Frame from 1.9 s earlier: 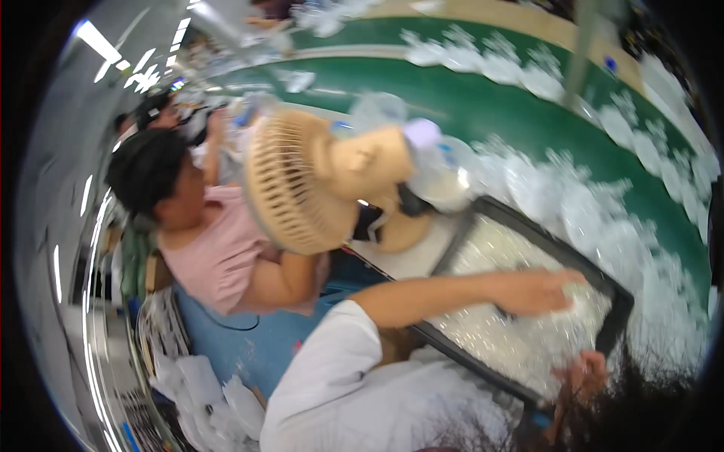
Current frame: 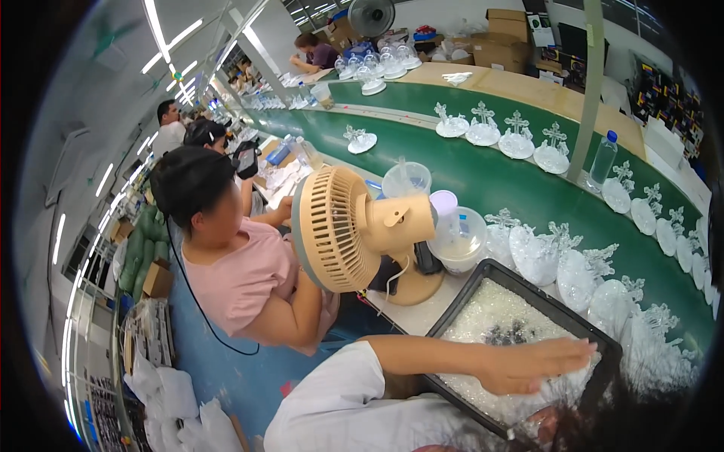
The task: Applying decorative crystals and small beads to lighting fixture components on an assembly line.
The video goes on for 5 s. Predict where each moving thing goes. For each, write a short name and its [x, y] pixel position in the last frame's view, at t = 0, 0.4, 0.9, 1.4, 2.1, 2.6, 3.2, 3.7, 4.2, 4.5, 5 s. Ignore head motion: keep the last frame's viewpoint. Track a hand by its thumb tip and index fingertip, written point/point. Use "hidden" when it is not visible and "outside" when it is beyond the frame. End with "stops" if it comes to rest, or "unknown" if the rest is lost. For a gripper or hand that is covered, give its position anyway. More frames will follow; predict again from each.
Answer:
clear cross ornament on round white base: [554, 390] [552, 392] [559, 387] [664, 329] [641, 250] [670, 290] stops
clear cross ornament on round white base: [360, 141] [360, 141] [360, 141] [360, 141] [360, 141] [360, 141] [360, 141] [443, 172] [499, 159] [631, 260] [583, 449]
thin yellow-handled brush: hidden hidden hidden hidden hidden hidden [481, 147] [456, 151] [507, 119] [540, 132] [602, 399]
left hand: [539, 394]/[587, 346] [527, 388]/[582, 342] [527, 401]/[578, 355] [542, 371]/[565, 351] [536, 374]/[554, 366] [534, 377]/[551, 374] [532, 377]/[554, 367] [530, 380]/[551, 362] [520, 387]/[549, 374] [514, 394]/[546, 385] [511, 363]/[536, 344]
right hand: [543, 422]/[540, 427] [551, 414]/[546, 416] [547, 423]/[540, 428] [684, 337]/[682, 332] [646, 229]/[648, 229] [642, 206]/[642, 203] [501, 157]/[499, 160] [429, 160]/[427, 156] [472, 127]/[472, 123] [552, 179]/[549, 168] [560, 391]/[562, 386]

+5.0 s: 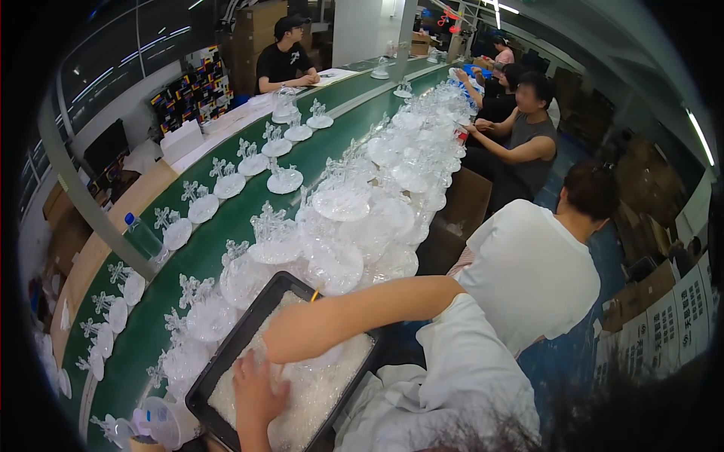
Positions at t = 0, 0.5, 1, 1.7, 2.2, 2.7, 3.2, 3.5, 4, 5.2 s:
clear cross ornament on round white base: [311, 356] [289, 354] [283, 362] [283, 371] [290, 360] [284, 349] [278, 344] [272, 347] [267, 353] [192, 237]
thin yellow-handled brush: [312, 299] [334, 332] [331, 351] [303, 329] [317, 316] [335, 335] [333, 330] [336, 330] [337, 329] [196, 193]
left hand: [283, 387]/[266, 363] [273, 379]/[257, 356] [274, 384]/[261, 358] [294, 388]/[282, 370] [293, 384]/[285, 368] [260, 369]/[261, 353] [230, 353]/[238, 344] [236, 375]/[218, 341] [275, 399]/[234, 343] [280, 376]/[282, 362]
right hand: [295, 352]/[291, 348] [317, 371]/[316, 365] [308, 377]/[298, 367] [310, 371]/[289, 366] [296, 349]/[300, 336] [320, 356]/[308, 344] [314, 349]/[294, 337] [313, 347]/[298, 336] [310, 348]/[300, 339] [209, 210]/[210, 204]

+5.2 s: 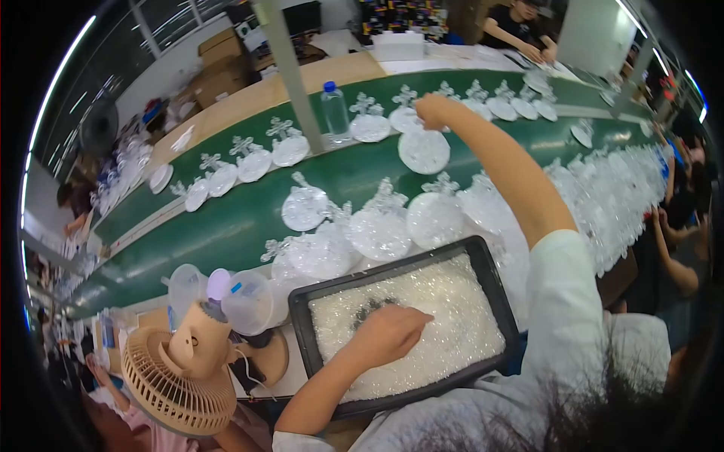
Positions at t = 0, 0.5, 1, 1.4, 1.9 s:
clear cross ornament on round white base: [423, 149] [406, 169] stops
clear cross ornament on round white base: [304, 207] [304, 207] [307, 150] [367, 296] [451, 335]
thin yellow-handled brush: [421, 104] [328, 146] [375, 178] [433, 221] [525, 298]
left hand: [415, 330]/[428, 320] [412, 322]/[430, 309] [415, 313]/[431, 305] [458, 324]/[457, 311] [430, 347]/[451, 322]
right hand: [426, 128]/[430, 123] [323, 158]/[336, 151] [355, 103]/[345, 96] [496, 198]/[464, 183] [487, 297]/[474, 280]

